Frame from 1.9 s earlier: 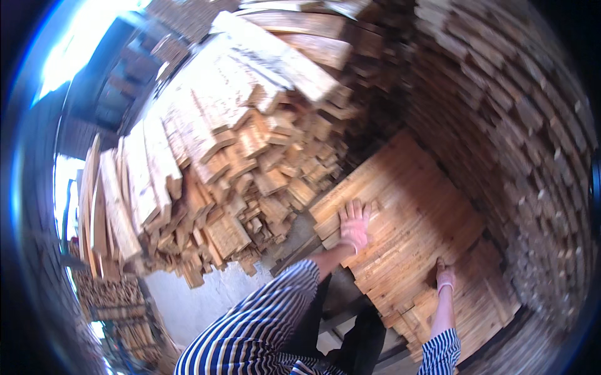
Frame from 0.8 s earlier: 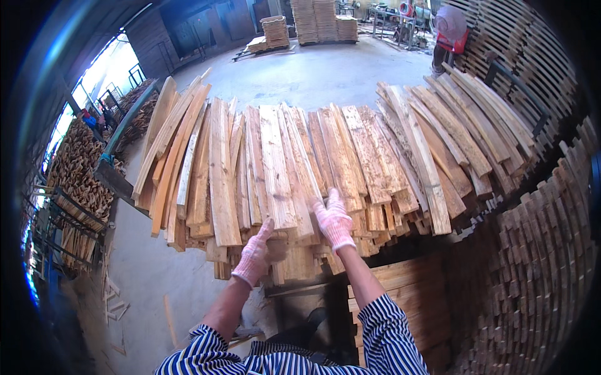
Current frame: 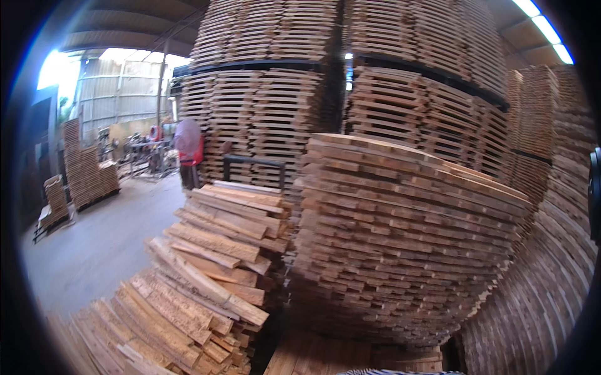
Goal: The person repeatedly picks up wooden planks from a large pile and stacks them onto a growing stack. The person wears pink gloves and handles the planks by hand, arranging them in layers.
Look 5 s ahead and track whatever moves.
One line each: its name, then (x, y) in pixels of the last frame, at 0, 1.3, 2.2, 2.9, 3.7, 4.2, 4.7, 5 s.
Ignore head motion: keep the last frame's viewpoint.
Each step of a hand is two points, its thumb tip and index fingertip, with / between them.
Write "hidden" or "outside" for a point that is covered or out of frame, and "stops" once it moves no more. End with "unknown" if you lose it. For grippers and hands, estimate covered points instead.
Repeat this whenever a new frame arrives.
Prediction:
bundle of wooden planks: hidden (312, 364) outside outside outside outside outside outside
right hand: outside outside/(330, 372) outside outside outside outside stops

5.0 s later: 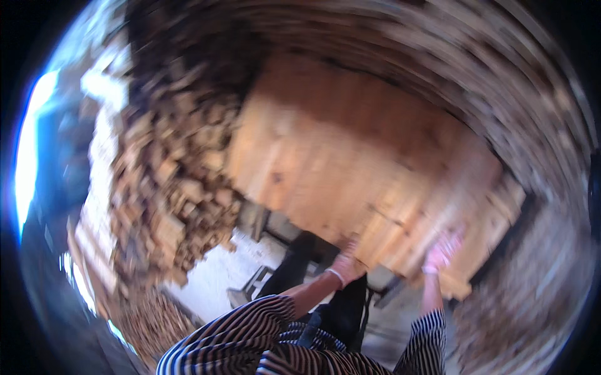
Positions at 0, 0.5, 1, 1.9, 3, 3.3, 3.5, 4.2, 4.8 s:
bundle of rough wooden planks: hidden (104, 173) (104, 173) (121, 202) (403, 226) (416, 218) (442, 243) (487, 229) (465, 229)
left hand: (358, 241)/(368, 239) (321, 243)/(325, 247) (124, 197)/(133, 192) (125, 198)/(141, 174) (422, 211)/(417, 205) (437, 200)/(427, 205) (463, 222)/(449, 222) (484, 246)/(464, 217) (434, 239)/(459, 201)
right hand: (445, 231)/(464, 223) (455, 223)/(471, 220) (128, 189)/(125, 160) (173, 278)/(147, 224) (458, 242)/(477, 243) (449, 226)/(468, 225) (440, 254)/(456, 241) (464, 262)/(476, 247) (476, 241)/(489, 235)

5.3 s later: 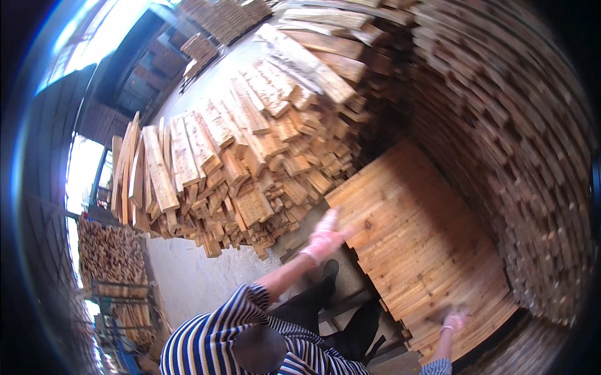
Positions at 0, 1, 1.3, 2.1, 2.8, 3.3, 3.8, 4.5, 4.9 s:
narrow wooden slat: hidden (232, 100) (238, 106) (419, 275) (416, 320) (407, 294) stops
narrow wooden slat: hidden (240, 111) (240, 111) (385, 227) (364, 244) (356, 230) stops
long pale wooden plank: (308, 62) (308, 62) (308, 62) (308, 62) (308, 62) (308, 62) (300, 56) (377, 214) (430, 194)
rough wooden plank: hidden hidden hidden hidden hidden hidden hidden (277, 83) (264, 79)
left hand: (349, 229)/(337, 207) (246, 234)/(247, 220) (257, 216)/(260, 200) (391, 246)/(397, 219) (363, 261)/(379, 248) (377, 270)/(383, 242) (324, 221)/(326, 208) (288, 81)/(284, 91) (262, 79)/(264, 85)
right hand: (456, 308)/(472, 310) (250, 131)/(261, 106) (252, 139)/(270, 116) (396, 296)/(424, 282) (414, 334)/(429, 315) (392, 279)/(420, 257) (322, 102)/(322, 70) (382, 242)/(402, 225) (434, 205)/(440, 189)

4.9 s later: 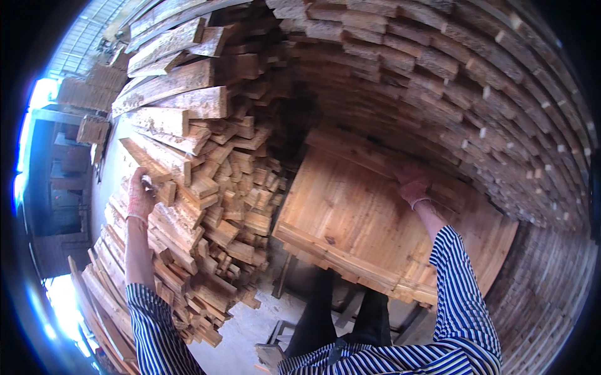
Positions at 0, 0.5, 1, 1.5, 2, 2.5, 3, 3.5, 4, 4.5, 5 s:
long pale wooden plank: (376, 159) (392, 166) stops
rough wooden plank: (146, 161) (143, 178) (232, 230) (435, 244) (469, 231) (460, 226) stops
thin wooden plank: hidden hidden (185, 236) (357, 220) (370, 170) (444, 244) (467, 287) hidden hidden hidden hidden
bundle of pale wooden planks: hidden hidden hidden hidden hidden hidden hidden (103, 339) (100, 314) (99, 310) (104, 318)
left hand: (142, 166)/(149, 167) (157, 193)/(159, 192) (247, 266)/(256, 248) (368, 236)/(348, 203) (370, 179)/(374, 152) (467, 248)/(448, 235) (393, 281)/(383, 270) outside (101, 315)/(106, 310) (85, 301)/(93, 300) (95, 317)/(99, 309)
right hand: (392, 186)/(389, 165) (297, 227)/(293, 193) (211, 251)/(210, 198) (440, 267)/(453, 245) (473, 246)/(478, 224) (431, 259)/(451, 236) (462, 282)/(479, 270) (216, 308)/(205, 274) (147, 308)/(139, 281) (100, 316)/(92, 289) (108, 319)/(106, 286)

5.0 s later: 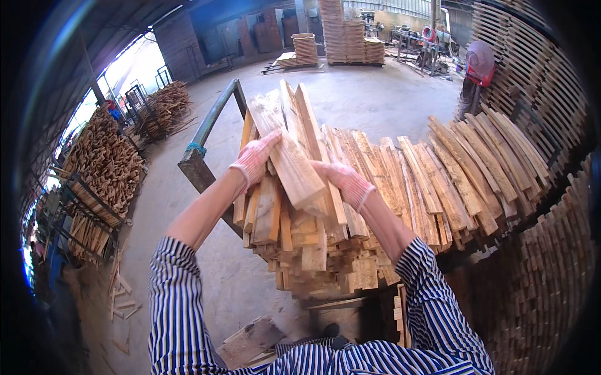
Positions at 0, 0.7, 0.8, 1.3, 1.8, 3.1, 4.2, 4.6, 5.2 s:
bundle of pale wooden planks: (296, 155) (394, 281) (421, 291) (507, 295) (488, 326) (444, 294) (435, 295) (460, 288) (460, 288)
left hand: (279, 134)/(280, 138) (378, 277)/(373, 266) (404, 301)/(401, 277) (475, 337)/(481, 316) (472, 335)/(475, 322) (442, 281)/(443, 272) (429, 292)/(424, 275) (412, 314)/(416, 294) (225, 261)/(239, 256)
right hand: (306, 164)/(328, 154) (390, 319)/(399, 271) (408, 332)/(426, 284) (476, 340)/(504, 318) (463, 341)/(484, 330) (436, 300)/(449, 305) (437, 305)/(448, 311) (436, 284)/(450, 279) (346, 231)/(355, 200)

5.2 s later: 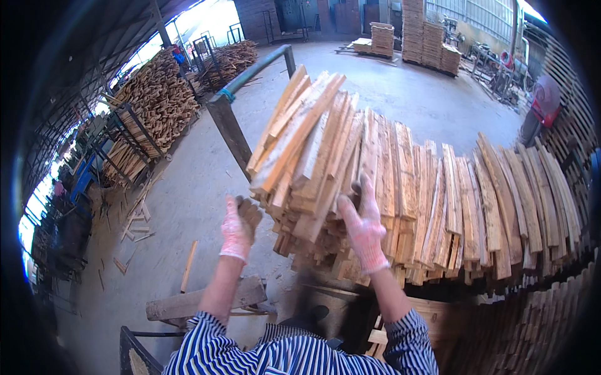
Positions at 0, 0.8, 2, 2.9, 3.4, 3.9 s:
bundle of mixed wooden planks: (324, 155) (334, 124) (446, 316) (412, 331) (413, 334) (407, 339)
left hand: (228, 197)/(245, 198) (316, 123)/(309, 125) (432, 336)/(445, 320) (434, 325)/(428, 327) (427, 330)/(418, 331) (431, 333)/(417, 334)
right hand: (340, 200)/(366, 176) (357, 142)/(359, 149) (407, 364)/(451, 341) (413, 359)/(417, 369) (413, 335)/(416, 345) (417, 342)/(423, 352)

